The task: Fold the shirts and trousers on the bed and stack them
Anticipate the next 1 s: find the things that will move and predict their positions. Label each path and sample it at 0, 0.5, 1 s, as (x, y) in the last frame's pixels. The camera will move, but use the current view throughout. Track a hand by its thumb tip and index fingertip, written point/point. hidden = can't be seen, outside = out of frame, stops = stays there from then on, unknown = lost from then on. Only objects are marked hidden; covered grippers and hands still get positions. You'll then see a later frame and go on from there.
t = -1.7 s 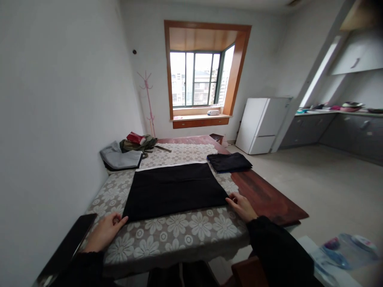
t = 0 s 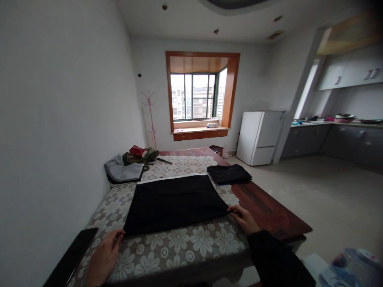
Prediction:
black trousers with white edge: (175, 203) (173, 219) (173, 207)
left hand: (120, 237)/(124, 235) (100, 245)/(107, 244) (131, 191)/(132, 195)
right hand: (230, 213)/(228, 213) (249, 221)/(245, 223) (213, 181)/(210, 181)

